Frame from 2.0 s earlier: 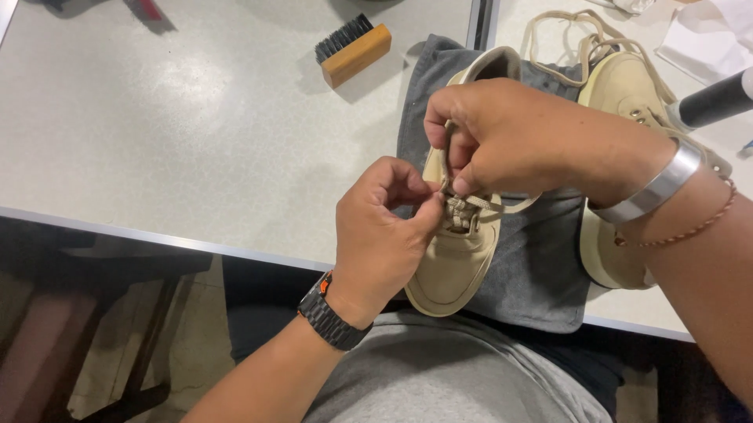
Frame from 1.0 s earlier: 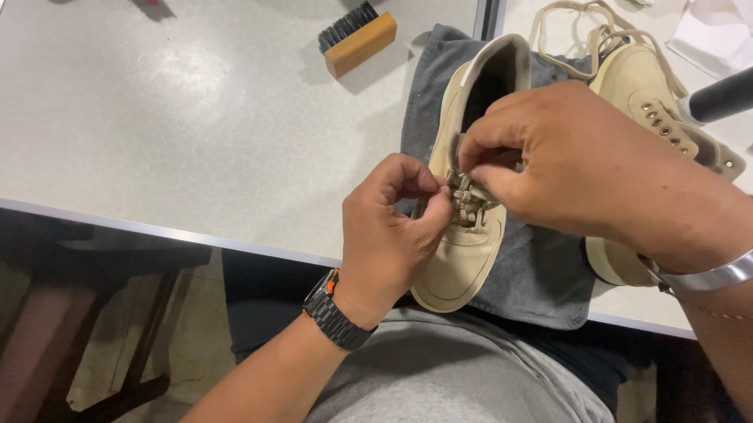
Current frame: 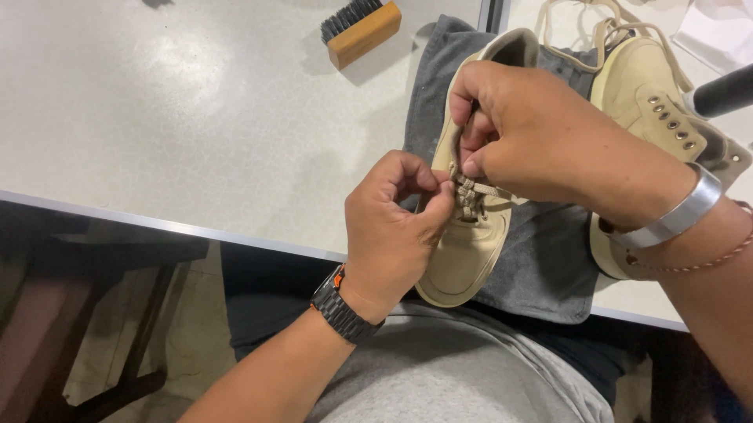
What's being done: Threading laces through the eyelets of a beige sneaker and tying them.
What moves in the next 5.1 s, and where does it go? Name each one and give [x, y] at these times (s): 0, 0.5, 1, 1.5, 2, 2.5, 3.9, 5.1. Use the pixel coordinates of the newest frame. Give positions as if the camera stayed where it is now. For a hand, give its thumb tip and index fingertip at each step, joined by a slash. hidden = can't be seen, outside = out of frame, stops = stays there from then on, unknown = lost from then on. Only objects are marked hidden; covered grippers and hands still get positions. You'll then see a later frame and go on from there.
beige sneaker: [471, 182] [474, 188] [476, 192] [473, 190] [485, 174] [483, 169] [490, 169] [485, 194]
beige shoelace: [468, 194] [468, 197] [470, 198] [467, 197] [460, 183] [448, 175] [486, 178] [495, 208]
left hand: [444, 184]/[433, 191] [446, 191]/[453, 186] [454, 193]/[459, 193] [440, 196]/[441, 200] [330, 246]/[330, 256] [53, 233]/[62, 228] [471, 172]/[467, 174] [477, 214]/[438, 218]
right hand: [484, 160]/[463, 134] [478, 168]/[465, 141] [479, 170]/[461, 151] [469, 177]/[458, 146] [521, 173]/[508, 161] [506, 183]/[480, 153] [495, 173]/[499, 174] [514, 269]/[516, 263]

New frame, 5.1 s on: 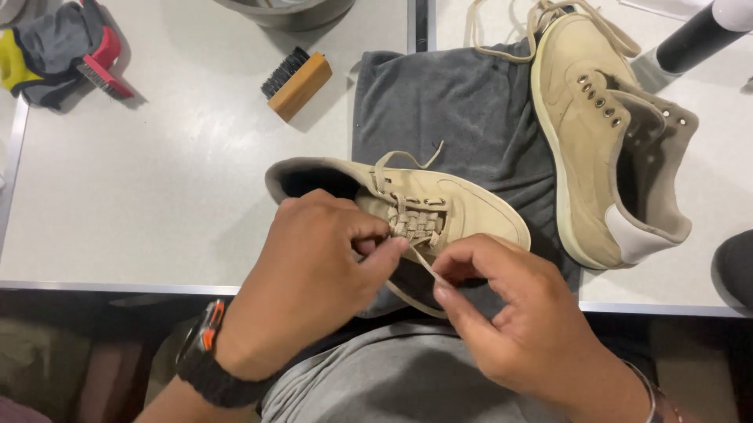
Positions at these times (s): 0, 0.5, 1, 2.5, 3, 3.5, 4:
beige sneaker: [402, 223] [406, 215] [409, 213] [416, 216] [412, 218] [412, 226] [414, 224]
beige shoelace: [414, 235] [416, 243] [416, 235] [422, 249] [418, 253] [417, 257] [416, 259]
left hand: [402, 242]/[357, 256] [399, 234]/[370, 267] [400, 243]/[378, 274] [408, 252]/[404, 276] [409, 252]/[376, 290] [408, 256]/[371, 298] [405, 265]/[385, 302]

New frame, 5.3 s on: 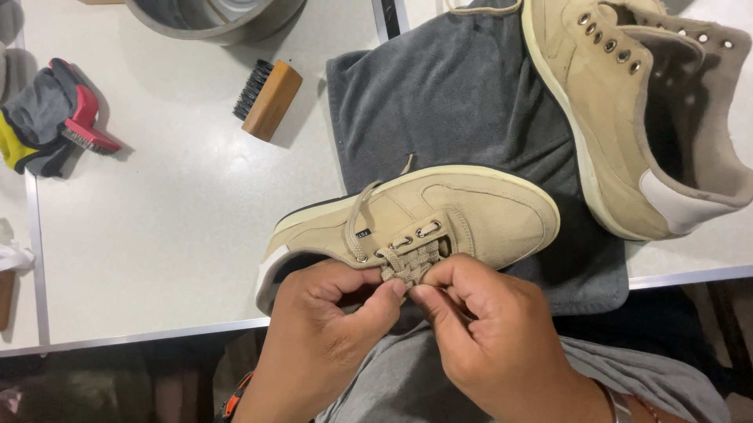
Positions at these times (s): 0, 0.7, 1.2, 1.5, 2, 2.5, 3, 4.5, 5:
beige sneaker: [409, 233] [410, 237] [409, 234] [406, 235] [409, 238] [409, 239] [407, 237] [399, 240] [389, 246]
beige shoelace: [412, 266] [411, 276] [409, 269] [409, 263] [410, 271] [412, 274] [411, 272] [392, 279] [417, 281]
left hand: [399, 285]/[366, 326] [406, 298]/[394, 327] [401, 291]/[376, 330] [406, 278]/[408, 305] [402, 282]/[416, 294] [399, 280]/[368, 317] [403, 280]/[427, 280] [397, 299]/[388, 331] [389, 292]/[419, 279]
right hand: [420, 291]/[430, 302] [425, 297]/[429, 298] [422, 287]/[423, 293] [418, 293]/[419, 285] [420, 294]/[426, 304] [416, 297]/[424, 305] [415, 295]/[419, 302] [413, 291]/[414, 294] unknown

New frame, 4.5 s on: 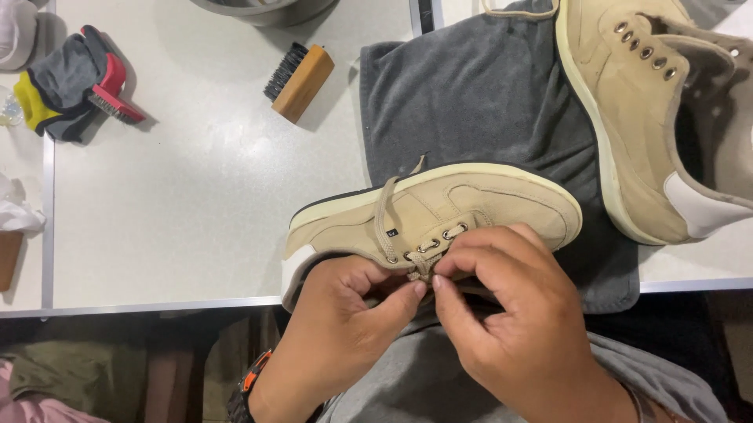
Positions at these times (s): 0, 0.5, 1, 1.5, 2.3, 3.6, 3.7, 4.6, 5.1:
beige sneaker: [431, 223] [420, 229] [418, 230] [414, 233] [421, 229] [421, 224] [423, 225] [430, 233] [429, 233]
beige shoelace: [421, 261] [445, 264] [449, 241] [440, 240] [443, 234] [439, 252] [441, 253] [445, 272] [439, 277]
left hand: [422, 282]/[413, 312] [418, 273]/[446, 264] [432, 287]/[427, 290] [421, 267]/[391, 301] [432, 264]/[419, 283] [428, 261]/[437, 268] [429, 261]/[440, 258] [431, 265]/[385, 322] [425, 272]/[378, 321]

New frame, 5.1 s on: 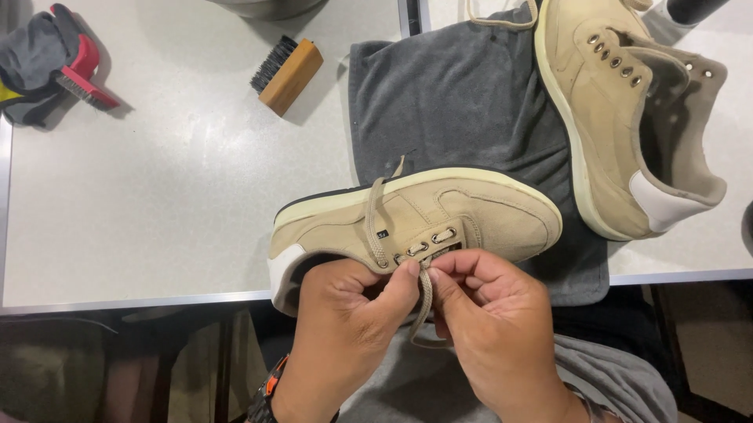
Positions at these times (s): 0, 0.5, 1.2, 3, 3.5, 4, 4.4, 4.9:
beige sneaker: [414, 228] [414, 227] [412, 229] [399, 237] [403, 234] [397, 230] [386, 233] [399, 233]
beige shoelace: [424, 270] [424, 267] [424, 272] [425, 251] [422, 244] [409, 252] [408, 254] [414, 244]
left hand: [410, 265]/[364, 312] [412, 260]/[361, 309] [413, 276]/[391, 312] [416, 277]/[379, 323] [411, 283]/[387, 316] [412, 277]/[395, 305] [403, 278]/[379, 305] [417, 273]/[410, 281]
right hand: [430, 270]/[426, 276] [431, 270]/[429, 271] [434, 273]/[439, 262] outside [431, 7]/outside [454, 244]/[434, 261] [433, 239]/[466, 241] [434, 216]/[435, 235]

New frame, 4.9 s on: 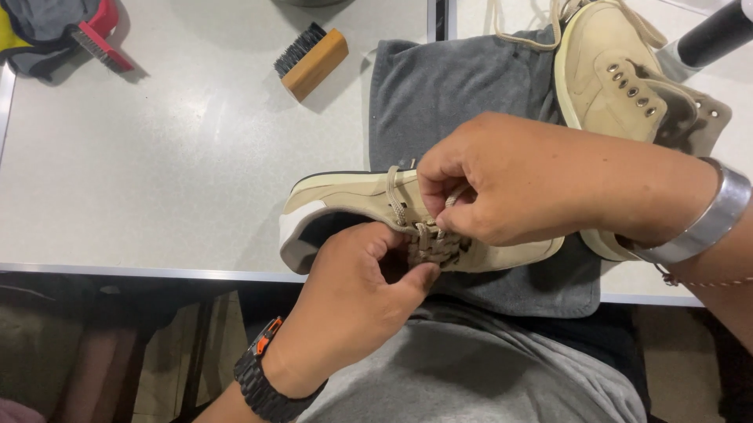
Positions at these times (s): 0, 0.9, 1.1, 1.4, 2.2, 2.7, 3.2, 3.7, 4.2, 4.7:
beige sneaker: [418, 226] [423, 214] [424, 215] [427, 212] [439, 212] [431, 209] [423, 209] stops
beige shoelace: [433, 237] [437, 212] [441, 211] [444, 206] [457, 195] [452, 201] [443, 202] [442, 204] [441, 203] [433, 208]
left hand: [432, 266]/[423, 273] [415, 238]/[419, 237] [408, 226]/[418, 206] [434, 210]/[386, 239] [431, 208]/[381, 234] [432, 213]/[400, 245] [432, 215]/[440, 238] [434, 216]/[446, 230] [430, 218]/[414, 249] [432, 228]/[427, 243]
right hand: [456, 212]/[455, 231] [436, 189]/[433, 197] [446, 180]/[445, 198] [463, 162]/[453, 168] [656, 52]/[610, 42] [508, 190]/[492, 194] [472, 205]/[473, 205] [461, 212]/[470, 202] [457, 209]/[462, 208] [454, 205]/[460, 217]

